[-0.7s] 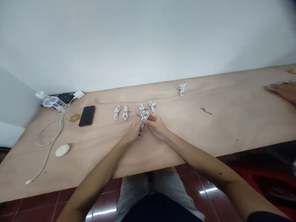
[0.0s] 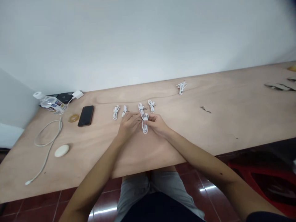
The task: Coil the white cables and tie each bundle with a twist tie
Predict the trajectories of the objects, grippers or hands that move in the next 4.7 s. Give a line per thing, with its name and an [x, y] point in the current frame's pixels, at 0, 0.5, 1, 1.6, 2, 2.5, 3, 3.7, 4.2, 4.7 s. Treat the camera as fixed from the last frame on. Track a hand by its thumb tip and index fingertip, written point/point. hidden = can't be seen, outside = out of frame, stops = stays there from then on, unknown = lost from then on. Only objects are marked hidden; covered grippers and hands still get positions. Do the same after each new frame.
white cable: [145, 123] [145, 118] [146, 121] [147, 119] [145, 121] [141, 115] [134, 110] stops
white cable: [141, 108] [141, 108] [141, 108] [141, 108] [141, 108] [141, 108] [141, 108] [146, 106] [143, 119] [141, 123]
dark twist tie: [140, 120] [140, 120] [140, 121] [140, 119] hidden hidden hidden hidden [137, 108] [137, 108]
dark twist tie: [145, 109] [145, 109] [145, 109] [145, 109] [145, 109] [145, 109] [145, 109] [145, 113] [144, 117] [146, 122]
left hand: [141, 121]/[142, 116] [142, 120]/[142, 124] [141, 122]/[141, 126] [140, 121]/[140, 122] [140, 120]/[138, 125] [142, 118]/[142, 117] [132, 107]/[130, 103] [143, 108]/[143, 106] [144, 120]/[140, 113] [145, 126]/[144, 119]
right hand: [144, 122]/[141, 117] [144, 122]/[142, 117] [145, 122]/[143, 118] [146, 120]/[144, 114] [146, 122]/[142, 118] [143, 123]/[141, 111] [151, 115]/[147, 110] [157, 109]/[153, 107] [147, 119]/[145, 115] [146, 122]/[146, 123]

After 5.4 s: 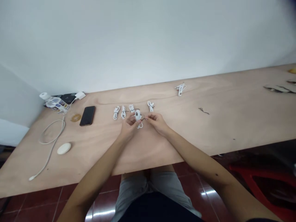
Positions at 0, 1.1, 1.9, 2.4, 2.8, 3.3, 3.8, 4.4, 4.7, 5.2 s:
white cable: [139, 118] [144, 124] [142, 124] [139, 129] [141, 129] [140, 132] [141, 131] [140, 129] [141, 130] [143, 134]
dark twist tie: [144, 119] [154, 111] [158, 119] [162, 125] stops
left hand: [142, 121]/[138, 113] [144, 126]/[145, 121] [141, 123]/[142, 120] [135, 131]/[135, 129] [135, 134]/[138, 133] [133, 132]/[135, 129] [139, 138]/[143, 137] [112, 125]/[114, 125] [99, 131]/[100, 131] [131, 153]/[135, 144]
right hand: [145, 119]/[146, 120] [155, 112]/[158, 114] [144, 124]/[143, 122] [148, 128]/[147, 125] [150, 127]/[149, 121] [150, 125]/[145, 125] [147, 128]/[144, 123] [170, 117]/[173, 111] [178, 122]/[173, 121] [152, 152]/[150, 150]

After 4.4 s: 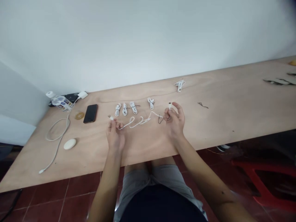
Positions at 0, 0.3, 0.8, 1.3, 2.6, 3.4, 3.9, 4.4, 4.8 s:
white cable: [140, 121] [141, 123] [144, 127] [148, 128] [146, 129] [152, 128] [148, 135] [150, 135] [153, 133]
left hand: [114, 120]/[116, 121] [102, 126]/[102, 126] [133, 146]/[137, 138] [145, 141]/[144, 138] [133, 137]/[135, 132] [138, 149]/[142, 145] [132, 146]/[137, 141] [129, 144]/[133, 142] [129, 140]/[133, 138]
right hand: [169, 111]/[172, 105] [177, 115]/[172, 115] [153, 144]/[150, 143] [147, 139]/[147, 138] [160, 130]/[159, 125] [172, 113]/[171, 113] [158, 132]/[161, 129] [167, 119]/[165, 122] [158, 122]/[165, 129]

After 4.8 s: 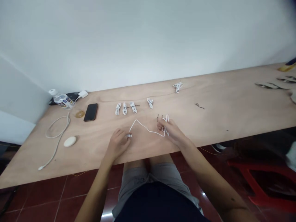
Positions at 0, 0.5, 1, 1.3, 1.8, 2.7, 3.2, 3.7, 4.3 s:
white cable: [152, 131] [151, 120] [158, 130] [151, 132] [158, 132] [153, 131] [154, 129] [155, 132] [137, 126]
left hand: [129, 138]/[132, 135] [131, 138]/[132, 130] [139, 145]/[147, 142] [135, 132]/[136, 127] [125, 124]/[125, 121] [142, 128]/[141, 124] [153, 133]/[155, 131] unknown
right hand: [157, 120]/[163, 126] [155, 124]/[154, 120] [156, 117]/[159, 125] [143, 139]/[144, 138] [147, 139]/[158, 137] [147, 124]/[146, 131] [147, 125]/[144, 130] [147, 127]/[152, 135] [158, 121]/[158, 124]

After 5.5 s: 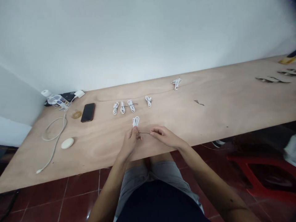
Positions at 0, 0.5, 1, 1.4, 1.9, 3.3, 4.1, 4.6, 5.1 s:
white cable: [136, 123] [140, 124] [147, 129] [145, 131] [143, 126] [149, 138] [143, 134] [141, 121] [140, 103]
dark twist tie: [145, 133] [136, 128] [140, 130] [145, 136] [143, 131] [146, 127] [149, 135] [144, 122] [144, 115]
left hand: [136, 126]/[138, 134] [141, 127]/[141, 135] [144, 130]/[143, 141] [144, 132]/[142, 142] unknown
right hand: [150, 134]/[151, 137] [145, 128]/[144, 131] [147, 136]/[144, 128] [145, 138]/[143, 135] [144, 130]/[143, 133] [145, 129]/[146, 133] [148, 130]/[146, 139] [145, 124]/[143, 124] [144, 101]/[147, 100]

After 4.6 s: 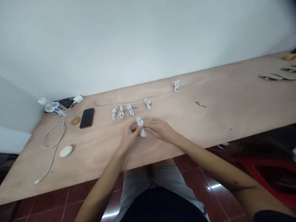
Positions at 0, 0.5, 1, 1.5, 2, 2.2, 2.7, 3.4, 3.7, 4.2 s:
white cable: [141, 127] [140, 106] stops
white cable: [148, 105] [146, 103] [141, 111] [132, 117] [135, 119] [135, 119] [135, 119] [135, 121] [133, 118] [134, 118]
dark twist tie: [144, 127] [144, 120] [144, 114] [144, 109] stops
left hand: [142, 125]/[142, 123] [140, 106]/[138, 103] [142, 113]/[143, 113] [134, 118]/[134, 116] [136, 120]/[136, 115] [136, 119]/[137, 114] [137, 119]/[137, 116] [138, 120]/[138, 118] [136, 116]/[135, 114] [137, 117]/[136, 115]
right hand: [145, 130]/[143, 130] [144, 105]/[147, 103] [141, 114]/[140, 107] [138, 119]/[137, 117] [141, 117]/[139, 119] [141, 117]/[140, 118] [140, 116]/[141, 117] [140, 119]/[141, 120] [139, 121]/[139, 123] [139, 118]/[140, 120]

